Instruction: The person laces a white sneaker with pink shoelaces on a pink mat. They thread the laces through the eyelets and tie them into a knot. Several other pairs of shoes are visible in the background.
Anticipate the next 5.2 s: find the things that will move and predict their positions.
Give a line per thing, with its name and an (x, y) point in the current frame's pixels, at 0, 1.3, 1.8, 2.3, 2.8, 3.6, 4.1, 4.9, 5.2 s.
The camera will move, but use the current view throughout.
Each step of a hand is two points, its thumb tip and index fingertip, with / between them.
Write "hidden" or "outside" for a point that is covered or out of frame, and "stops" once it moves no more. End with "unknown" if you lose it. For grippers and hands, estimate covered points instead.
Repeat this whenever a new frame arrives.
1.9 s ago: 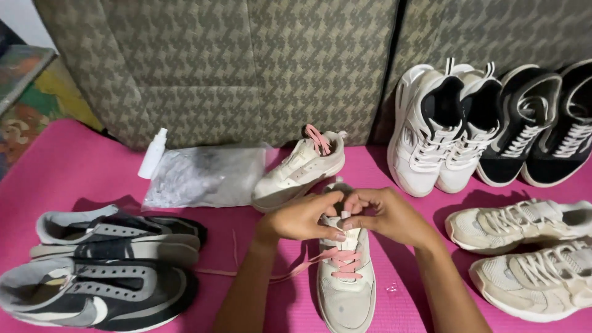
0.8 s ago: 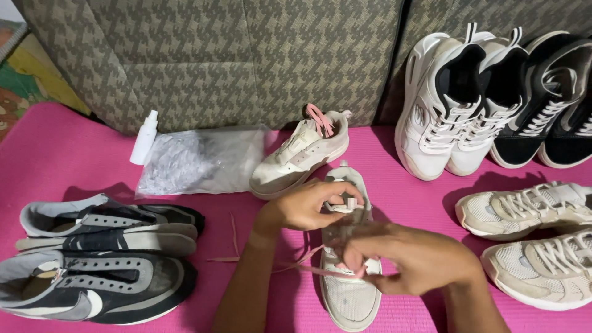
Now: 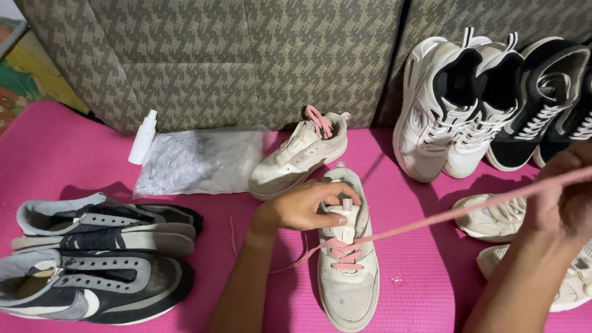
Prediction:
left hand: (344, 221)/(360, 207) (347, 220)/(367, 201) (338, 228)/(367, 197) (341, 231)/(366, 206) (342, 231)/(366, 204) (340, 213)/(364, 204) (338, 208)/(360, 201) (325, 230)/(318, 231) (271, 215)/(271, 215)
right hand: outside (367, 240)/(362, 236) (363, 239)/(371, 230) (357, 243)/(363, 243) (362, 240)/(370, 242) (343, 242)/(344, 233) (333, 242)/(342, 234) (353, 209)/(351, 204) (365, 212)/(366, 209)

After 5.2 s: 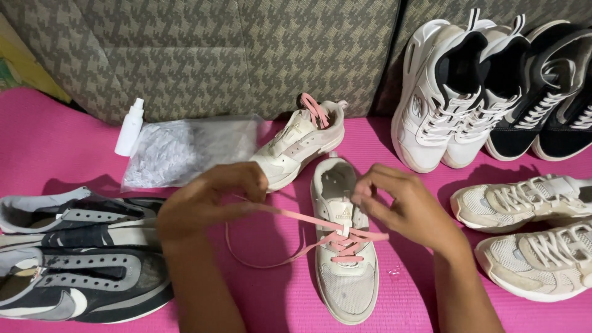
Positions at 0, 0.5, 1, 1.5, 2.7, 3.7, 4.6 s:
pink shoelace: (344, 240) (343, 241) (342, 241) (340, 241) (342, 242) (324, 239) (347, 242)
left hand: (261, 209)/(262, 209) (210, 207)/(212, 201) (187, 213)/(191, 213) (182, 211)/(188, 212) (87, 168)/(96, 172) (174, 125)/(169, 119) (361, 232)/(382, 223)
right hand: (359, 204)/(360, 201) (380, 246)/(383, 243) (363, 247)/(367, 247) (372, 244)/(367, 246) (343, 202)/(333, 176) (341, 250)/(319, 240) (469, 206)/(476, 192)

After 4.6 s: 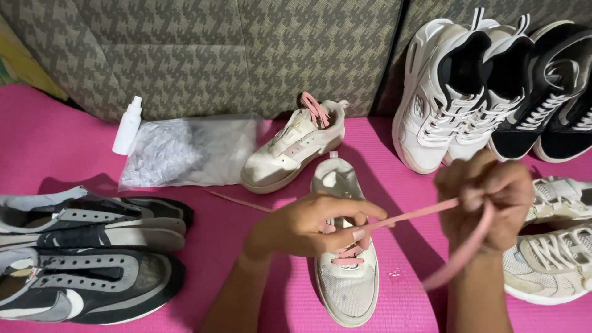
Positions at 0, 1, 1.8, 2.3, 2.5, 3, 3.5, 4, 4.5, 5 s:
pink shoelace: (352, 245) (339, 242) (343, 243) (347, 243) (345, 246) (352, 247) stops
left hand: (365, 235)/(386, 225) (254, 248)/(283, 247) (349, 219)/(355, 210) (343, 226)/(342, 223) (344, 232)/(345, 229) (350, 228)/(347, 228) (341, 232)/(337, 241) (339, 232)/(334, 238) (338, 236)/(337, 241) (346, 233)/(346, 233)
right hand: (478, 210)/(484, 195) (398, 185)/(396, 185) (355, 223)/(349, 212) (352, 207)/(349, 185) (350, 213)/(344, 205) (351, 208)/(348, 207) (349, 205)/(356, 209) (351, 206)/(359, 209) (365, 236)/(342, 198) (362, 233)/(342, 195)

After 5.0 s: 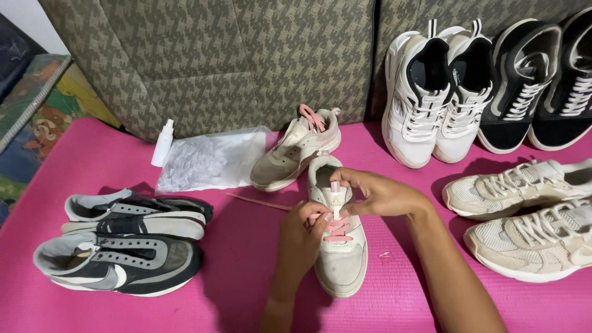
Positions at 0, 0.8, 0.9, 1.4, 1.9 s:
right hand: (343, 215)/(326, 185) (348, 221)/(329, 178) (345, 219)/(327, 183) (355, 216)/(363, 217) (348, 224)/(349, 224)

